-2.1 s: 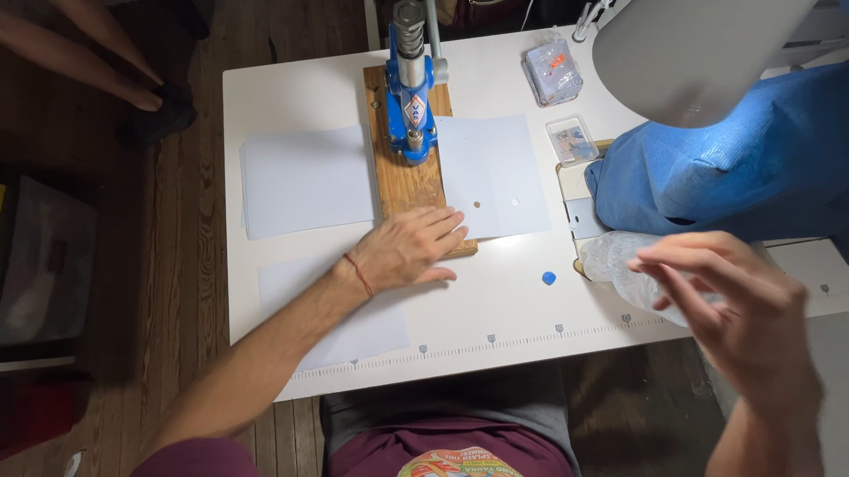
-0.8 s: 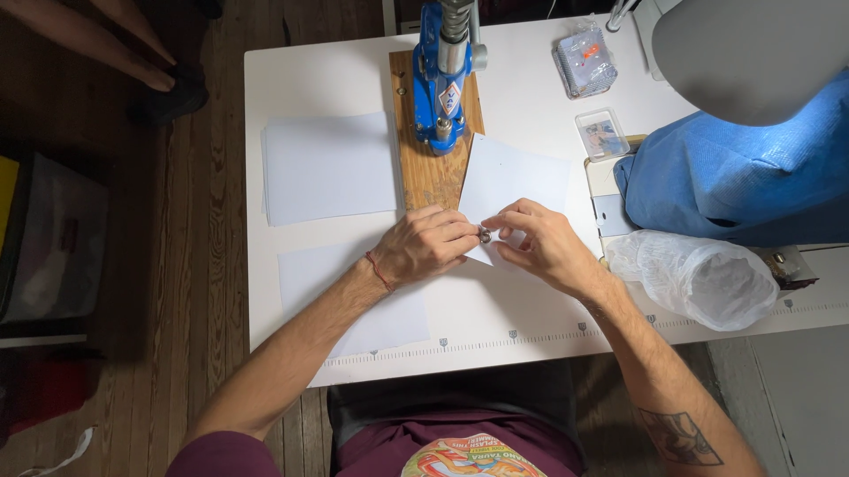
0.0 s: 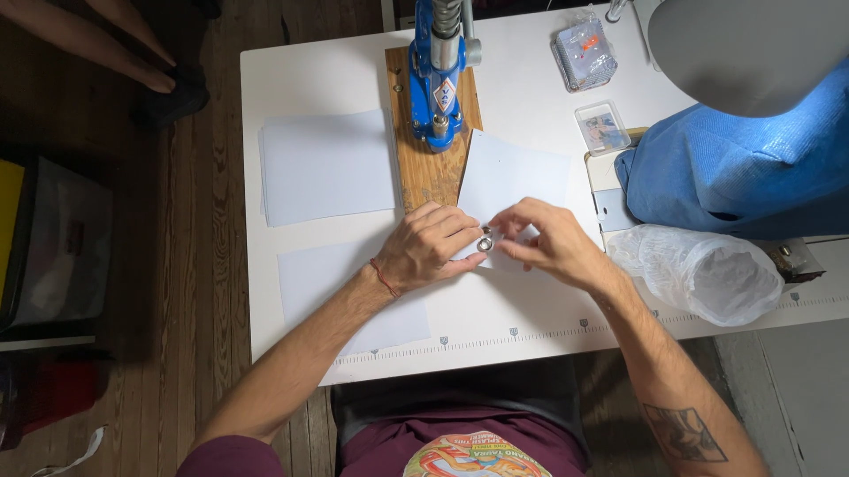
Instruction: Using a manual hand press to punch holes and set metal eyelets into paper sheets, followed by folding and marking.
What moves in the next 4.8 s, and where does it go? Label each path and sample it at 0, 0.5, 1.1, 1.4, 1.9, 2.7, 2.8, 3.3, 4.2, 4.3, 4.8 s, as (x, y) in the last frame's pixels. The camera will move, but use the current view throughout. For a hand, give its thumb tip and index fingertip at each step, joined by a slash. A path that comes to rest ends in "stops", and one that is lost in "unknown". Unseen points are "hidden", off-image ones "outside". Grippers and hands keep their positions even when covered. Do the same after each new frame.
white paper sheet with two punched holes: (515, 193) (515, 193) (518, 192) (519, 201) (515, 192) (507, 212) (501, 230) (500, 257) (453, 238) (455, 241) (441, 247)
small metal eyelet: (487, 231) (491, 228) (509, 238) (545, 211) (483, 226) (484, 236) (484, 237) (475, 228) (455, 209) stops
left hand: (483, 254)/(477, 237) (485, 232)/(484, 230) (494, 234)/(496, 240) (487, 255)/(495, 233) (475, 250)/(475, 243) (493, 217)/(492, 211) (492, 209)/(493, 202) (478, 238)/(487, 232) (444, 211)/(443, 210) (443, 206)/(444, 195) (441, 211)/(435, 188)
right hand: (500, 244)/(494, 228) (497, 233)/(494, 229) (513, 241)/(514, 245) (547, 221)/(549, 218) (495, 227)/(490, 224) (484, 241)/(487, 238) (486, 243)/(491, 244) (499, 230)/(493, 240) (463, 205)/(451, 215) (460, 206)/(446, 204) (463, 201)/(446, 207)

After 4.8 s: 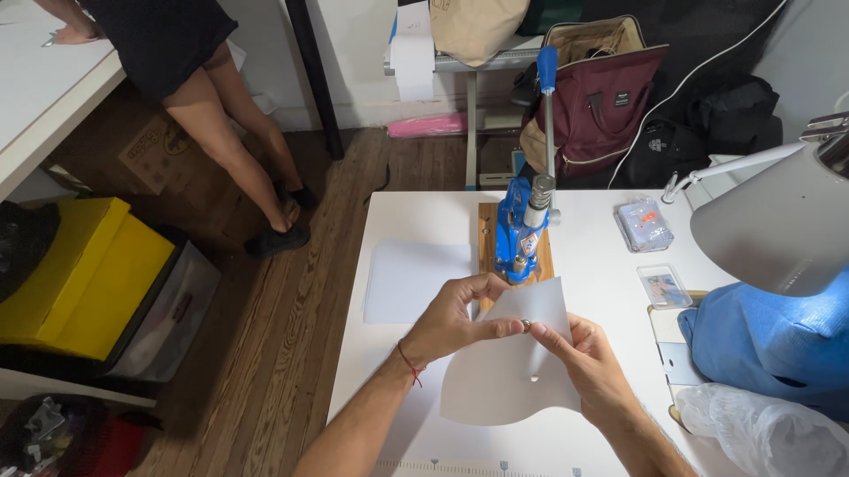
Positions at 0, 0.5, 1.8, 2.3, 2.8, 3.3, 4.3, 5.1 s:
white paper sheet with two punched holes: (515, 358) (516, 350) (502, 303) (504, 303) (508, 302) (514, 303) (514, 300) (504, 295)
metal press lever with blue grip: (549, 122) (549, 122) (549, 122) (549, 122) (549, 122) (554, 113) (586, 191) (580, 212)
small metal eyelet: (525, 325) (525, 312) (521, 265) hidden hidden hidden hidden hidden
left hand: (521, 325)/(515, 307) (519, 312)/(504, 283) (520, 260)/(513, 237) (517, 261)/(512, 256) (521, 266)/(515, 260) (521, 267)/(516, 260) (520, 270)/(513, 261) (544, 197)/(561, 171)
right hand: (536, 323)/(519, 327) (527, 309)/(533, 323) (536, 263)/(543, 251) (540, 278)/(529, 270) (576, 183)/(563, 172) (547, 23)/(546, 38) (632, 99)/(596, 175) (649, 210)/(619, 250)

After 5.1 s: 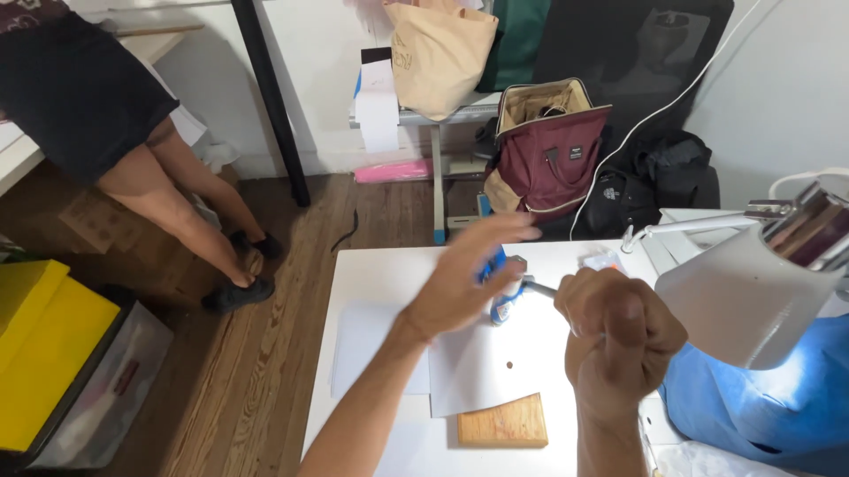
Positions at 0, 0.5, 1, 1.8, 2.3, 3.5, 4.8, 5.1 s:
white paper sheet with two punched holes: (480, 360) (480, 360) (480, 360) (474, 384) (529, 421) (516, 444) (511, 442) (506, 443)
metal press lever with blue grip: (554, 294) (563, 312) (556, 311) (527, 267) stops
small metal eyelet: hidden hidden hidden (490, 341) (511, 434) (495, 476) (491, 472) (487, 465)
left hand: (516, 266)/(530, 235) (553, 260)/(535, 267) (544, 261)/(533, 269) (481, 330)/(486, 315) (494, 447)/(488, 455) (459, 469)/outside (512, 454)/(539, 432) (535, 455)/(564, 432)
right hand: (623, 294)/(596, 329) (595, 383)/(614, 416) (569, 361)/(591, 369) (520, 348)/(524, 316) (567, 453)/(558, 453) outside outside outside

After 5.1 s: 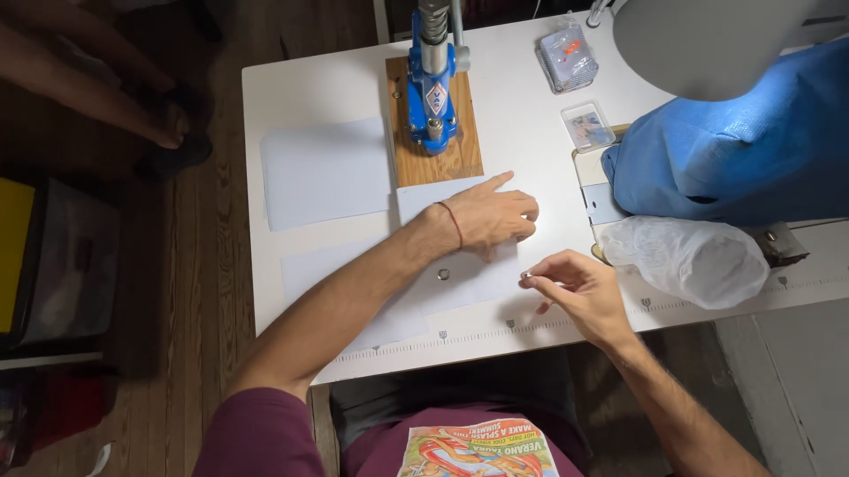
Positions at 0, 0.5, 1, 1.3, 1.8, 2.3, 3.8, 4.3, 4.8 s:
white paper sheet with two punched holes: (458, 252) (479, 243) (482, 281) (491, 287) (537, 312) (584, 333) (534, 320) (523, 318) (527, 314)
small metal eyelet: (443, 274) (482, 243) (519, 273) (535, 279) (566, 290) (606, 305) (548, 296) hidden hidden
small metal eyelet: (525, 276) (565, 313) (541, 304) (508, 280) hidden hidden (527, 345) (529, 342) (527, 334)
left hand: (488, 259)/(514, 235) (467, 245)/(449, 239) (467, 266)/(428, 265) (479, 280)/(491, 257) (500, 315)/(520, 297) (512, 335)/(536, 330) (510, 347)/(516, 318) (509, 341)/(512, 312) (509, 333)/(513, 312)
right hand: (526, 281)/(532, 273) (574, 316)/(582, 320) (546, 302)/(548, 303) (518, 281)/(519, 281) (546, 310)/(570, 321) (565, 361)/(577, 371) (538, 346)/(553, 348) (533, 346)/(544, 333) (529, 342)/(547, 325)

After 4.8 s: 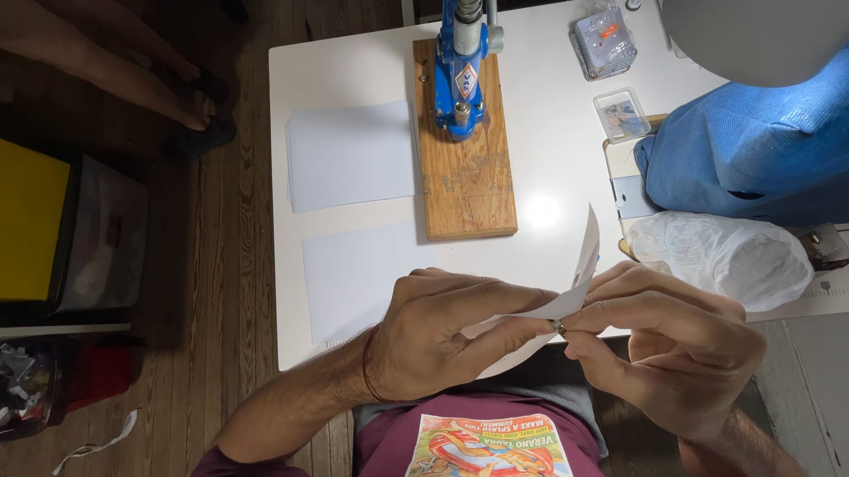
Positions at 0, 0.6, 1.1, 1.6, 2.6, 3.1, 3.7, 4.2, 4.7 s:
white paper sheet with two punched holes: (560, 305) (569, 303) (550, 280) (504, 239) (470, 248) (418, 205) (429, 201) stops
translucent plastic bag of eyelets: (719, 260) (719, 260) (719, 260) (696, 255) (695, 257) (674, 256) (582, 99) (575, 96) (559, 127)
small metal eyelet: hidden hidden (579, 284) (531, 241) (498, 243) (460, 188) (458, 175) stops
small metal eyelet: (558, 326) hidden hidden (475, 226) (448, 232) (455, 220) hidden hidden (462, 226)
left hand: (542, 323)/(546, 302) (535, 316)/(562, 296) (513, 269)/(508, 256) (472, 233)/(447, 241) (447, 239)/(434, 240) (454, 225)/(453, 234) (466, 251)/(459, 235) (555, 163)/(588, 139) (545, 161)/(521, 159)
right hand: (559, 334)/(580, 318) (564, 298)/(623, 252) (596, 296)/(630, 216) (749, 267)/(722, 258) (661, 259)/(658, 269) (669, 310)/(659, 298) (578, 142)/(561, 122) (560, 173)/(559, 136) (561, 142)/(569, 145)

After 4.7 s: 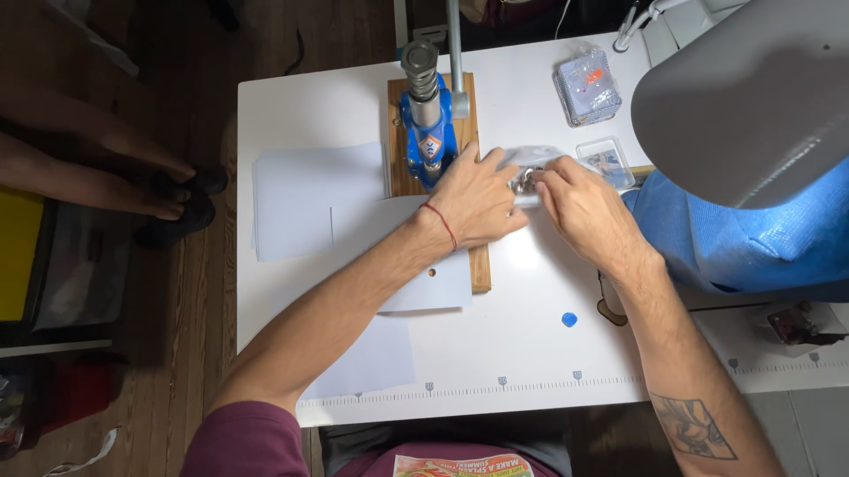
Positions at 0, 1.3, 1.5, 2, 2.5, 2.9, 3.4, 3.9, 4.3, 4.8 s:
left hand: (518, 207)/(495, 201) (496, 200)/(489, 205) (499, 207)/(493, 201) (502, 212)/(502, 198) (490, 212)/(494, 210) (491, 218)/(492, 220) (500, 242)/(495, 231) (504, 245)/(500, 231) (507, 248)/(503, 234) (511, 237)/(501, 235)
right hand: (533, 190)/(542, 191) (529, 200)/(536, 194) (534, 198)/(526, 188) (534, 196)/(528, 188) (536, 192)/(534, 190) (525, 218)/(519, 202) (518, 227)/(522, 212) (529, 212)/(526, 195) (521, 216)/(522, 203) (522, 206)/(526, 205)

